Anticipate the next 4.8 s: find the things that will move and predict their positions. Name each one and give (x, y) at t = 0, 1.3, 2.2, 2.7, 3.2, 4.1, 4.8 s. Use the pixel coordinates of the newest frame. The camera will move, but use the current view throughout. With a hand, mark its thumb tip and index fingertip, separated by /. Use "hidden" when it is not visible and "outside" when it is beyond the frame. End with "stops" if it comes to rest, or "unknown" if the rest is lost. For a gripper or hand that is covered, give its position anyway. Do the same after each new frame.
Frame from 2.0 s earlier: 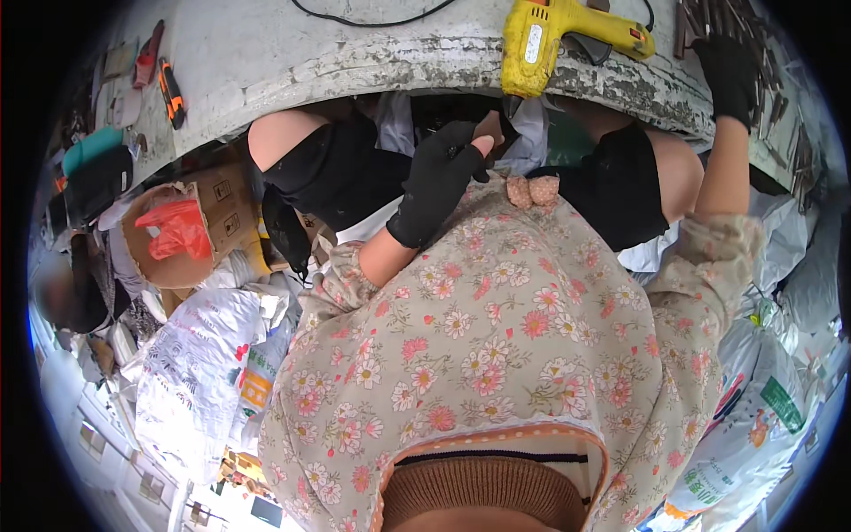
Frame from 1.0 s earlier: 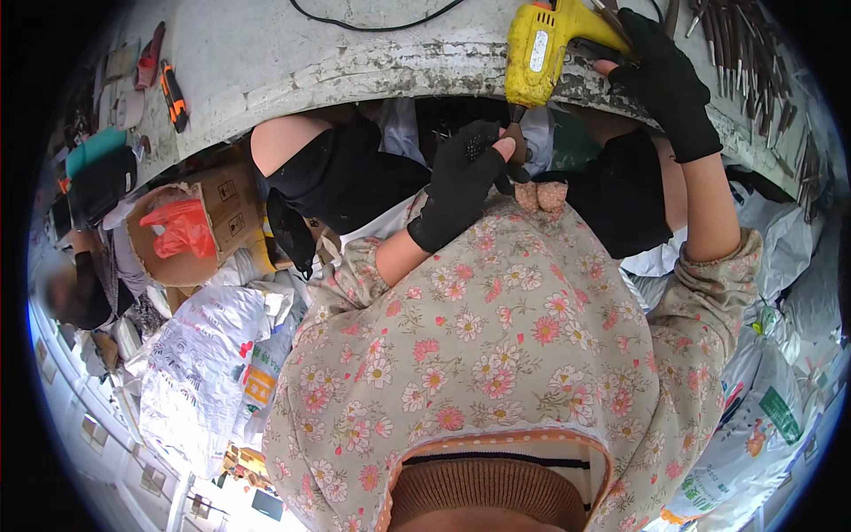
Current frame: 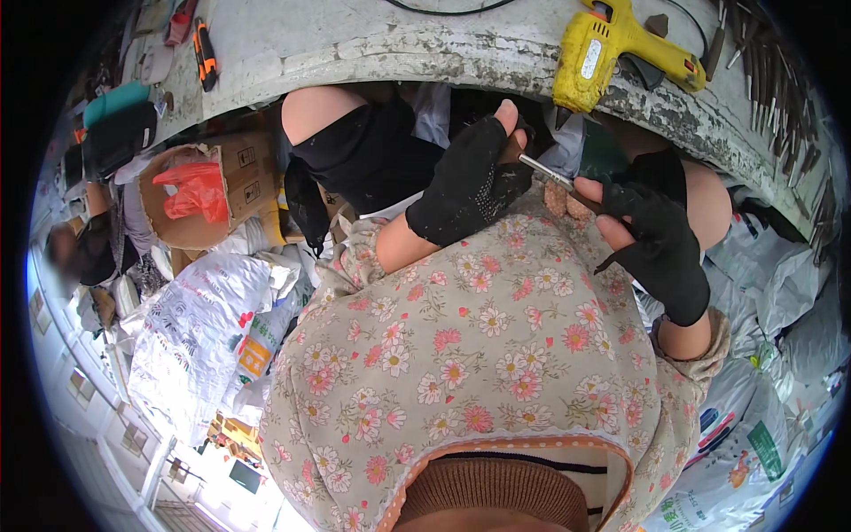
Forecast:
brown sponge tip: hidden hidden (544, 143) (546, 145) (550, 139) (520, 162) hidden
brown handle with metal ferrule: hidden hidden (662, 50) (652, 45) (658, 49) (570, 190) hidden
left hand: (506, 109)/(515, 143) outside (538, 158)/(540, 138) (542, 158)/(541, 140) (539, 144)/(542, 137) (514, 116)/(519, 145) (481, 165)/(482, 154)
right hand: (602, 227)/(585, 186) (566, 181)/(556, 163) (658, 77)/(681, 44) (652, 83)/(667, 36) (652, 78)/(664, 34) (599, 219)/(586, 184) (512, 137)/(511, 121)

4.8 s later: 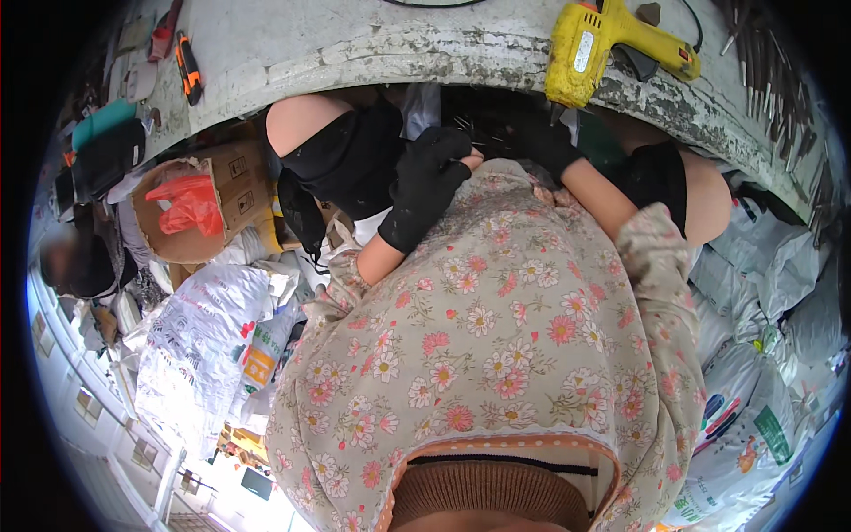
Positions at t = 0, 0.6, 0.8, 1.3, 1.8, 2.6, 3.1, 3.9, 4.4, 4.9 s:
white sack of brushes: (481, 117) (492, 125) (500, 130) (493, 126) (493, 112) stops
brown sponge tip: hidden hidden hidden hidden hidden hidden outside (543, 139) (548, 135) (520, 141)
brown handle with metal ferrule: hidden hidden hidden hidden hidden hidden outside (648, 43) (651, 42) (607, 123)
left hand: (476, 163)/(477, 151) (447, 102)/(417, 83) (438, 109)/(413, 92) (425, 101)/(402, 87) (405, 76)/(412, 26) outside outside (531, 141)/(536, 130) (541, 137)/(540, 126) (505, 109)/(525, 127)
right hand: (506, 131)/(504, 115) (554, 124)/(568, 113) (571, 135)/(575, 127) (581, 137)/(594, 127) (653, 147)/(650, 122) unknown

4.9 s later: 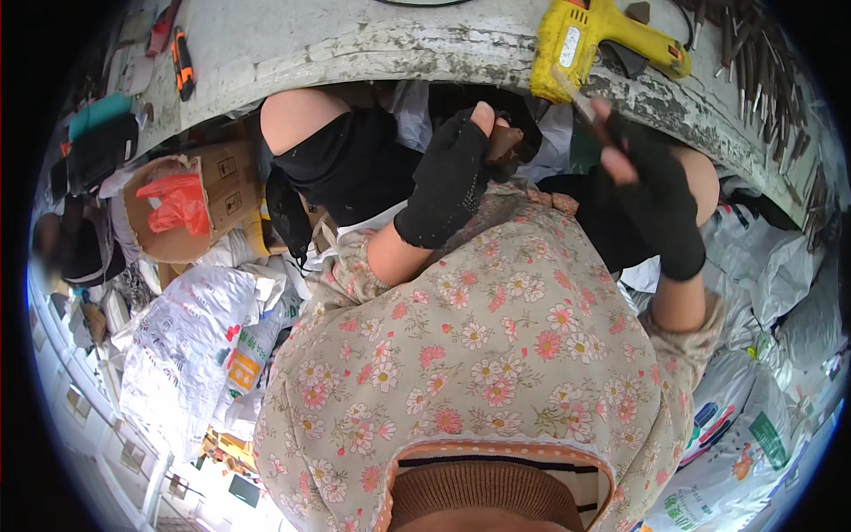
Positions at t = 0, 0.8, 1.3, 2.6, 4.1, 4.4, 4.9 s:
brown sponge tip: (503, 141) (503, 174) (477, 184) hidden hidden hidden hidden
brown handle with metal ferrule: (593, 120) (552, 201) (514, 195) hidden hidden hidden hidden
brown sponge tip: hidden hidden hidden (528, 139) (503, 148) (513, 176) (493, 170)
brown handle with metal ferrule: hidden hidden hidden hidden (570, 187) (561, 205) (530, 185)
left hand: (488, 108)/(509, 127) (496, 120)/(501, 156) (477, 185)/(476, 174) (512, 137)/(516, 127) (492, 100)/(506, 139) (502, 118)/(508, 151) (500, 168)/(494, 154)
right hand: (608, 147)/(607, 104) (585, 227)/(568, 192) (521, 207)/(515, 176) (686, 18)/outside (590, 214)/(581, 180) (593, 229)/(575, 194) (538, 204)/(532, 172)

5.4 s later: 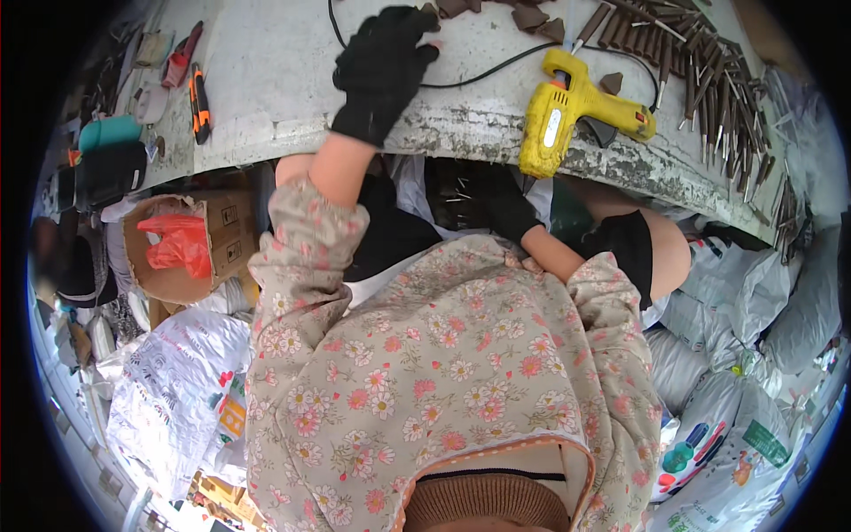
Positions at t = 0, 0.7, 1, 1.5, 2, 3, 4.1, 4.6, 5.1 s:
brown sponge tip: hidden (454, 142) (490, 209) (514, 211) (515, 213) (490, 242) hidden hidden hidden
brown handle with metal ferrule: hidden hidden (647, 82) (611, 110) (610, 108) (530, 263) hidden hidden hidden
brown sponge tip: hidden hidden hidden hidden hidden hidden hidden (461, 185) (508, 216)
left hand: (430, 51)/(430, 28) (451, 157)/(453, 136) (486, 217)/(487, 184) (509, 217)/(508, 203) (505, 216)/(504, 205) (495, 202)/(493, 226) (430, 45)/(420, 27) (448, 180)/(452, 170) (496, 221)/(498, 209)
right hand: (472, 193)/(464, 175) (630, 15)/(637, 13) (659, 66)/(657, 50) (600, 141)/(623, 102) (603, 142)/(615, 103) (562, 294)/(540, 262) (488, 218)/(479, 206) (654, 32)/(657, 17) (600, 113)/(611, 79)

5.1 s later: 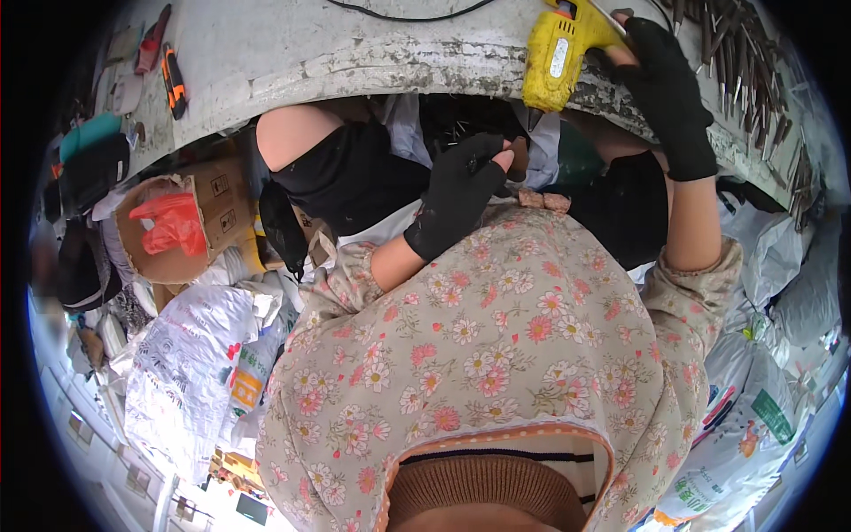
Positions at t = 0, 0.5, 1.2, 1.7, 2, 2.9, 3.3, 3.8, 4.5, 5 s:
brown sponge tip: (517, 154) (525, 148) (519, 147) (498, 154) (495, 171) hidden hidden hidden hidden hidden
brown handle with metal ferrule: (624, 33) (623, 45) (619, 46) (556, 196) (546, 199) hidden hidden hidden hidden hidden
brown sponge tip: hidden hidden hidden hidden hidden hidden hidden (472, 102) (525, 149) (528, 145)
left hand: (505, 159)/(506, 147) (513, 150)/(515, 139) (507, 142)/(513, 137) (486, 114)/(492, 140) (487, 127)/(496, 155) (469, 35)/(465, 14) outside (458, 107)/(446, 73) (516, 148)/(516, 141) (519, 142)/(520, 137)
right hand: (617, 48)/(628, 13) (616, 75)/(620, 22) (622, 63)/(627, 34) (576, 225)/(563, 186) (569, 233)/(553, 194) (476, 129)/(465, 110) (530, 185)/(521, 169) (689, 22)/(690, 11) (621, 67)/(645, 28) (612, 73)/(630, 28)

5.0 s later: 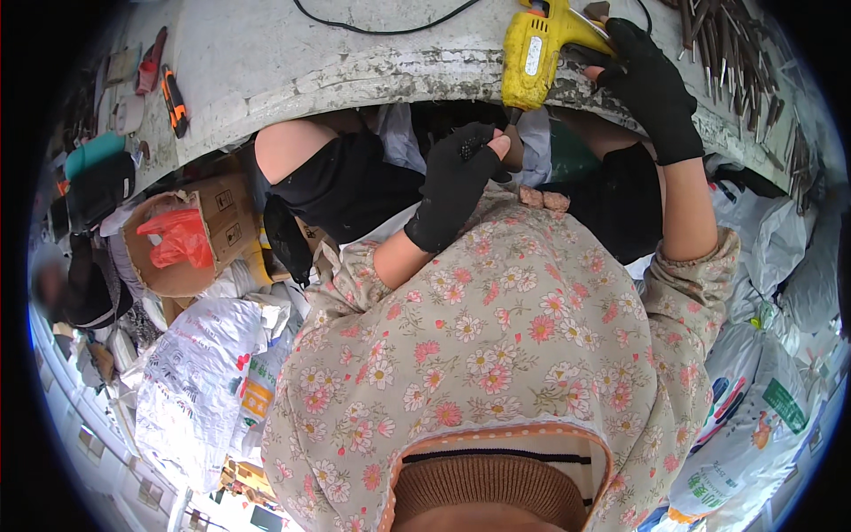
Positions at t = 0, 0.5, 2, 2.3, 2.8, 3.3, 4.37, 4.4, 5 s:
yellow hot glue gun: (547, 40) (552, 39) (552, 39) (552, 39) (552, 39) (552, 39) (530, 36) stops
brown handle with metal ferrule: (609, 39) (579, 61) hidden hidden hidden hidden hidden hidden hidden
brown sponge tip: hidden hidden hidden hidden (367, 35) (485, 150) (492, 142) (490, 144) (471, 157)
brown handle with metal ferrule: hidden hidden hidden hidden hidden hidden (579, 34) (576, 36) (526, 186)
left hand: (503, 143)/(505, 138) (488, 136)/(493, 138) (454, 129)/(457, 110) outside (387, 29)/(386, 12) (474, 164)/(475, 151) (480, 136)/(486, 137) (477, 135)/(485, 138) (461, 114)/(474, 146)
right hand: (593, 67)/(606, 20) (578, 97)/(580, 56) (486, 178)/(471, 158) (467, 146)/(455, 126) outside outside (586, 61)/(584, 20) (579, 65)/(581, 23) (550, 203)/(533, 172)

